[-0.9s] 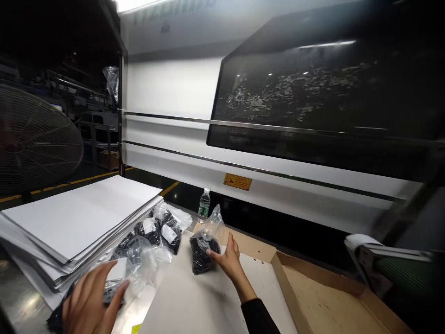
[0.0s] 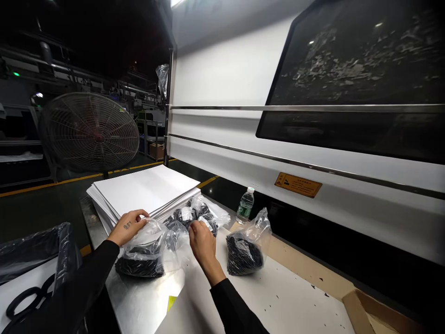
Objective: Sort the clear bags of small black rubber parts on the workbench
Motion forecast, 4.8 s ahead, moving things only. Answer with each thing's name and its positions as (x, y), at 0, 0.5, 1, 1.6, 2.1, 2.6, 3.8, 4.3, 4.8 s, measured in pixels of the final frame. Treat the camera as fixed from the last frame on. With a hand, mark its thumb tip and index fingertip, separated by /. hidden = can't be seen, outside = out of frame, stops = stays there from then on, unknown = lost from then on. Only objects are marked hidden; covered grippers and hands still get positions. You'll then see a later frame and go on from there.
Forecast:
large clear bag of black parts: (141, 257) (136, 258) (137, 258) (154, 253) stops
clear plastic parts bag: (172, 232) (172, 232) (172, 232) (172, 232) (172, 232) (172, 232) (174, 234) (184, 231) (168, 225)
white paper label: (145, 240) (175, 226) (201, 214) (241, 228) (222, 257) (226, 233) hidden hidden hidden
small labeled bag of black parts: (207, 221) (207, 221) (207, 221) (213, 234) (208, 210) (214, 225) (210, 231) stops
left hand: (151, 216)/(147, 219) (150, 213)/(147, 216) (145, 228)/(148, 224) (221, 225)/(215, 218) (206, 202)/(202, 202) (216, 214)/(213, 214) (162, 241)/(164, 236) (185, 217)/(181, 204) (174, 186)/(175, 190)
right hand: (190, 228)/(189, 231) (153, 238)/(151, 242) (212, 207)/(212, 209) (250, 228)/(247, 228) (229, 256)/(226, 254) (215, 230)/(214, 233) (180, 222)/(181, 221) (182, 200)/(185, 199) (193, 228)/(197, 217)

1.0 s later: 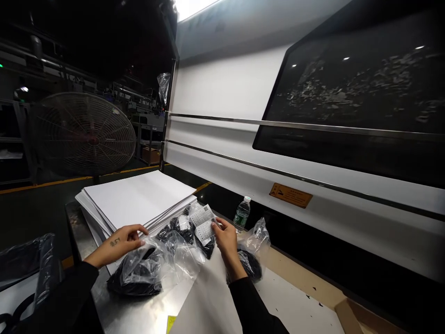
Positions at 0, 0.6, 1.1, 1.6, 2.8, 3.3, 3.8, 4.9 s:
large clear bag of black parts: (137, 274) (157, 268) (157, 268) (157, 268) (157, 268) (157, 268) (157, 268) (146, 283)
clear plastic parts bag: (172, 245) (172, 245) (172, 245) (172, 245) (174, 245) (185, 241) (170, 236) (223, 295)
white paper label: (203, 224) (239, 238) (217, 269) (221, 242) hidden hidden hidden hidden
small labeled bag of black parts: (207, 244) (213, 244) (208, 219) (214, 235) (208, 240) stops
left hand: (146, 240)/(148, 234) (220, 235)/(214, 227) (205, 211)/(200, 210) (214, 223)/(211, 223) (162, 253)/(163, 247) (186, 227)/(181, 212) (176, 194)/(176, 198) (159, 268)/(155, 262)
right hand: (213, 216)/(214, 218) (252, 239)/(249, 239) (230, 268)/(227, 266) (213, 239)/(212, 242) (179, 231)/(180, 230) (182, 208)/(184, 207) (193, 237)/(196, 226) (226, 246)/(221, 250)

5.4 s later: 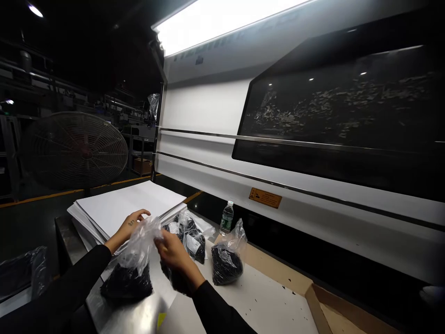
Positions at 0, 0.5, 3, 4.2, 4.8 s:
clear plastic parts bag: (177, 276) (172, 259) (143, 231) (143, 236) (150, 231)
left hand: (150, 217)/(150, 216) (141, 236)/(135, 231) (140, 201)/(137, 201) (127, 214)/(123, 216) (138, 236)/(136, 234)
right hand: (154, 238)/(155, 243) (155, 235)/(160, 236) unknown

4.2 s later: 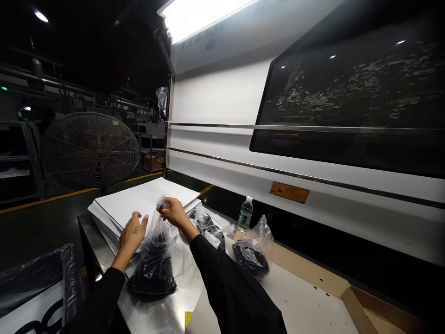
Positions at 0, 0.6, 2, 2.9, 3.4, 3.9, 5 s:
large clear bag of black parts: (152, 274) (157, 273) (160, 271) (158, 248) stops
clear plastic parts bag: (163, 236) (169, 231) (188, 260) (202, 246) (221, 291) (225, 299) (201, 245)
left hand: (147, 214)/(143, 216) (159, 236)/(156, 233) (165, 229)/(161, 229) (140, 211)/(139, 214) (217, 279)/(192, 238) (222, 299)/(220, 304) (192, 238)/(182, 231)
right hand: (156, 207)/(159, 210) (160, 197)/(162, 201) (179, 235)/(182, 234) (189, 185)/(192, 182) (233, 224)/(229, 222) (233, 241)/(232, 245) (192, 204)/(194, 202)

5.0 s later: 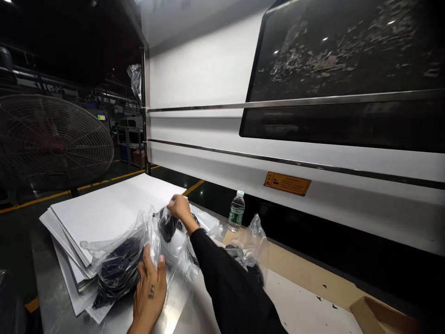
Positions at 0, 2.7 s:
small labeled bag of black parts: (168, 224) (207, 279)

